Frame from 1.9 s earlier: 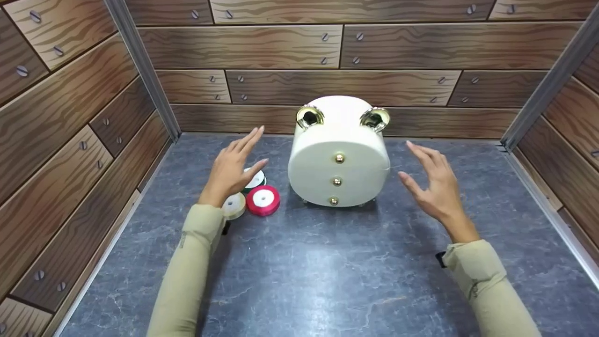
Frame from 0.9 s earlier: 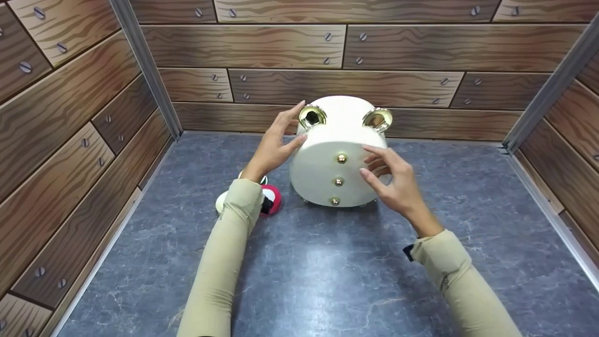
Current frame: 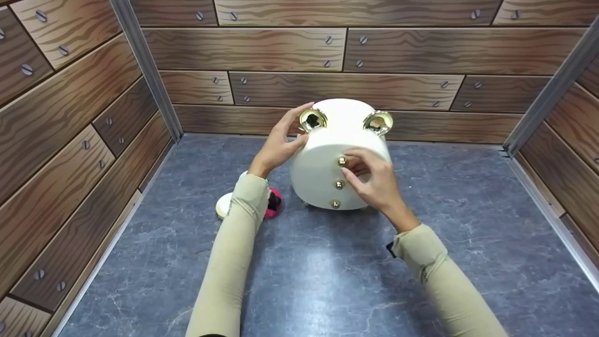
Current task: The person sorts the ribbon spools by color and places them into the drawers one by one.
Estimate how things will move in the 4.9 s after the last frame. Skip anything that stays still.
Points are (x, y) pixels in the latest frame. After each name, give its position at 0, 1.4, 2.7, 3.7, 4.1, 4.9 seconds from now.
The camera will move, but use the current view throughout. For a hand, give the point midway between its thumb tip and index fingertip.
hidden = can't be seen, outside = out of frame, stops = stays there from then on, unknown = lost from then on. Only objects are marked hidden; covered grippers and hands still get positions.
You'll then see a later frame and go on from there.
arched white drawer with gold knob: (342, 160) (341, 160) (341, 164) (342, 175) (342, 179) (342, 185)
right hand: (350, 167) (348, 168) (348, 173) (349, 185) (349, 189) (349, 196)

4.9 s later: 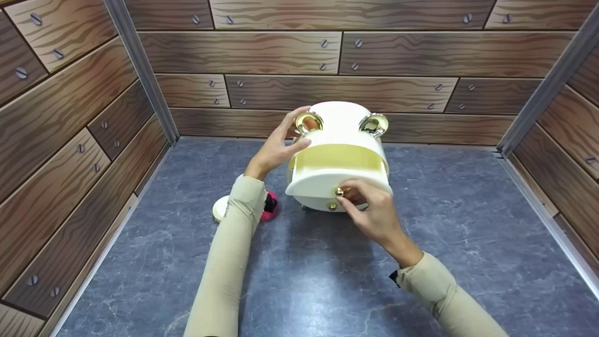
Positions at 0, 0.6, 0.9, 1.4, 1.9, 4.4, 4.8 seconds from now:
cream ribbon spool: (223, 210) (223, 210) (223, 210) (223, 210) (223, 210) (228, 202) (231, 188)
left hand: (319, 130) (314, 130) (298, 138) (263, 170) (242, 201) (241, 207) (243, 194)

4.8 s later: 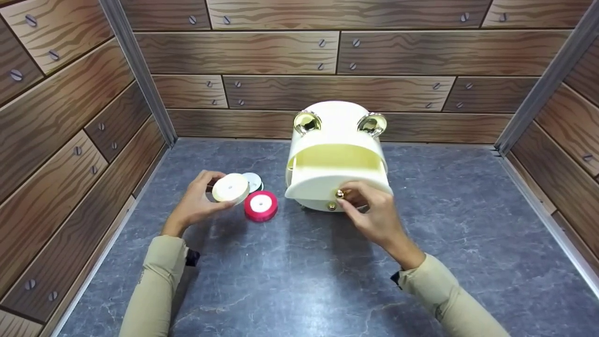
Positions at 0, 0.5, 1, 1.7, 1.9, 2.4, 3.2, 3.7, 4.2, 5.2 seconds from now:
cream ribbon spool: (230, 189) (238, 180) (255, 175) (283, 165) (288, 164) (290, 163) (294, 162) (297, 166) (307, 167) (315, 167)
left hand: (242, 195) (249, 185) (265, 179) (293, 172) (298, 170) (301, 168) (304, 168) stops

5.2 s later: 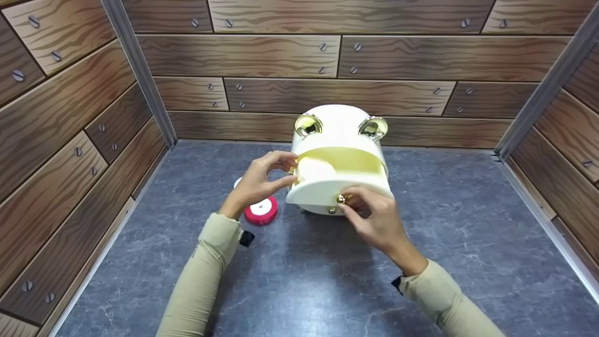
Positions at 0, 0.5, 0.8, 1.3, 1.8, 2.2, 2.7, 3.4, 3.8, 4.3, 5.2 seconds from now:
arched white drawer with gold knob: (341, 194) (341, 193) (340, 193) (341, 194) (340, 193) (341, 192) (340, 188) (339, 180) (339, 174) (339, 169) (338, 166)
left hand: (307, 173) (307, 172) (304, 161) (308, 135) (312, 136) stops
right hand: (347, 204) (347, 205) (347, 204) (347, 204) (347, 204) (348, 203) (347, 198) (347, 188) (346, 182) (346, 177) (345, 173)

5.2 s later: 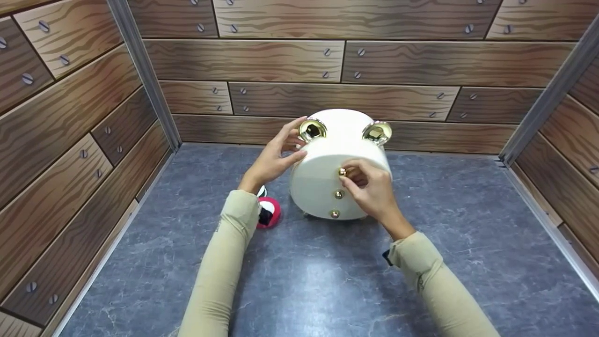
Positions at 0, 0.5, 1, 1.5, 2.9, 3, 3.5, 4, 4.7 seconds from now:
right hand: (349, 178) (349, 177) (349, 177) (350, 178) (346, 200) (345, 200) (344, 200) stops

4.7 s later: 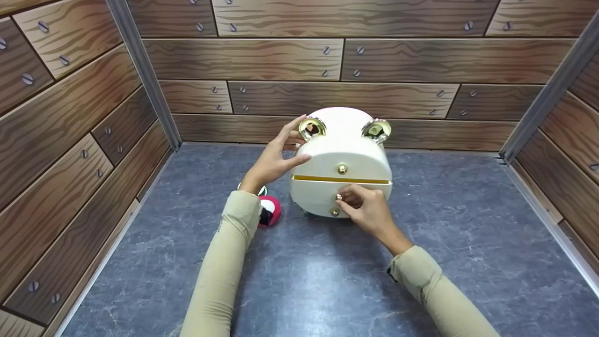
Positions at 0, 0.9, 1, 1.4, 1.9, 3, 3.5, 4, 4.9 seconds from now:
rectangular white drawer with gold knob: (339, 196) (340, 202) (341, 203) (341, 207) (341, 212) (343, 223) stops
left hand: (317, 142) (317, 142) (317, 142) (317, 142) (317, 142) (317, 143) (316, 142) (291, 154) (273, 213)
right hand: (345, 203) (347, 211) (347, 212) (347, 217) (347, 222) (348, 235) stops

